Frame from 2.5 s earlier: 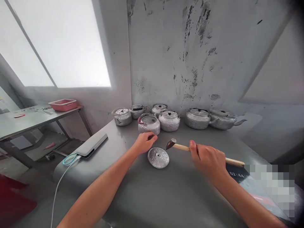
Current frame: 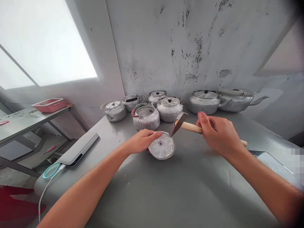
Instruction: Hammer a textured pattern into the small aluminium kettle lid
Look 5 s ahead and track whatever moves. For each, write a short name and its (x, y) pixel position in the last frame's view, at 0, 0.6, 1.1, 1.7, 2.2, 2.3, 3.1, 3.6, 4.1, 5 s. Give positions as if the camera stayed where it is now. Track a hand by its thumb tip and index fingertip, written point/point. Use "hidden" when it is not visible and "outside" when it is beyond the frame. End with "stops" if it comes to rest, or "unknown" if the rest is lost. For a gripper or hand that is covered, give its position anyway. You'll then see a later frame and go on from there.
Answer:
wooden-handled hammer: (203, 130) (187, 139) (182, 146) (179, 159) (179, 157) (179, 159) (178, 159) (178, 159) (181, 159) (182, 163)
left hand: (162, 135)/(160, 144) (164, 151)/(157, 132) (164, 161)/(158, 136) (158, 167)/(160, 142) (158, 167)/(160, 141) (157, 166)/(160, 141) (163, 166)/(163, 138) (160, 162)/(161, 140) (159, 161)/(160, 140) (162, 164)/(160, 138)
right hand: (199, 117)/(202, 132) (180, 139)/(188, 148) (177, 146)/(185, 156) (176, 161)/(169, 158) (179, 163)/(179, 174) (180, 162)/(181, 175) (178, 161)/(182, 178) (177, 159)/(183, 179) (181, 158)/(184, 175) (182, 159)/(179, 171)

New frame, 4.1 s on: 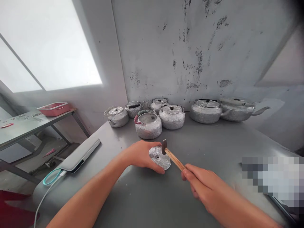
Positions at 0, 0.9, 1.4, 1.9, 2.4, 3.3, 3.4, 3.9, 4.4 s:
wooden-handled hammer: (184, 170) (185, 174) (186, 173) (184, 175) (197, 199) (185, 170) (184, 168) (184, 167) (184, 165)
left hand: (161, 171)/(162, 148) (164, 174)/(163, 147) (165, 175)/(162, 145) (164, 172)/(162, 146) (165, 175)/(164, 148) (159, 169)/(160, 145) (157, 169)/(159, 145) stops
right hand: (184, 168)/(187, 187) (185, 169)/(182, 182) (184, 168)/(192, 186) (185, 172)/(193, 187) (240, 139)/(243, 142) (184, 170)/(188, 185) (184, 170)/(189, 186) (182, 167)/(187, 182) (182, 165)/(188, 182)

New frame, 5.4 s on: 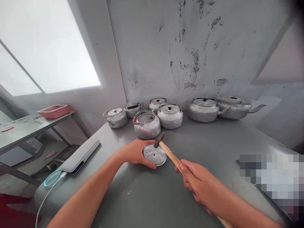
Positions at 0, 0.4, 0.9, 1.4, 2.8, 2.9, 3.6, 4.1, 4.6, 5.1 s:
wooden-handled hammer: (181, 168) (180, 168) (182, 167) (191, 157) (183, 169) (183, 169) (183, 167) (182, 165) stops
left hand: (157, 170)/(160, 146) (156, 169)/(156, 143) (163, 164)/(154, 144) (158, 169)/(158, 145) (156, 166)/(156, 144) (159, 167)/(156, 143) (162, 168)/(155, 146) stops
right hand: (181, 165)/(179, 178) (180, 167)/(185, 182) (181, 168)/(189, 184) (192, 157)/(193, 171) (184, 171)/(190, 185) (183, 172)/(190, 185) (182, 168)/(188, 186) (182, 165)/(189, 183) (182, 164)/(189, 181) (182, 165)/(187, 181)

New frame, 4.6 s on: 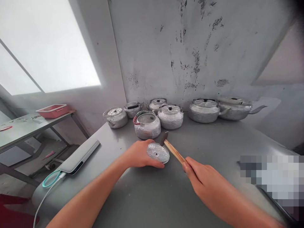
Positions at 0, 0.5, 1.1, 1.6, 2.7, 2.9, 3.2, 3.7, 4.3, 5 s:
wooden-handled hammer: (185, 163) (184, 163) (181, 167) (180, 165) (187, 160) (188, 163) (185, 166) (180, 167) (183, 171) (184, 168)
left hand: (165, 168)/(157, 148) (164, 168)/(157, 147) (162, 169)/(156, 142) (162, 169)/(156, 144) (160, 168)/(156, 141) (160, 167)/(154, 139) (166, 165)/(156, 141) (163, 164)/(159, 141) (168, 168)/(159, 137) (165, 168)/(160, 137)
right hand: (184, 165)/(191, 182) (183, 166)/(189, 182) (182, 168)/(186, 180) (181, 167)/(187, 179) (184, 159)/(192, 175) (186, 161)/(192, 176) (184, 166)/(189, 180) (182, 167)/(187, 182) (183, 169)/(190, 187) (186, 168)/(188, 187)

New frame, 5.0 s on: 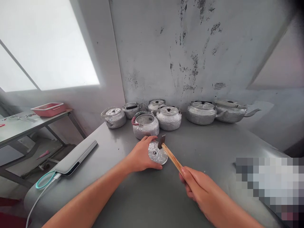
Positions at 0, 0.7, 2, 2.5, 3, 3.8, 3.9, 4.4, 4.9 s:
right hand: (183, 169)/(185, 188) (182, 172)/(187, 191) (187, 175)/(187, 190) (188, 179)/(188, 191) (187, 178)/(189, 192) (188, 177)/(187, 188) (186, 176)/(186, 188) (185, 167)/(187, 183) (189, 166)/(188, 182)

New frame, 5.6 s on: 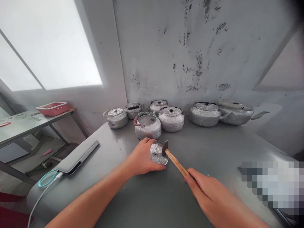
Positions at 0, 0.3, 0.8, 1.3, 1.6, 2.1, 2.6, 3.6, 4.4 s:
wooden-handled hammer: (186, 174) (183, 173) (182, 177) (182, 177) (182, 173) (183, 168) (185, 167) (188, 172) (185, 178)
right hand: (190, 176)/(194, 197) (188, 178)/(190, 196) (186, 182)/(186, 193) (186, 181)/(190, 195) (183, 176)/(187, 190) (185, 171)/(188, 186) (185, 167)/(190, 183) (186, 176)/(186, 188) (185, 180)/(185, 197)

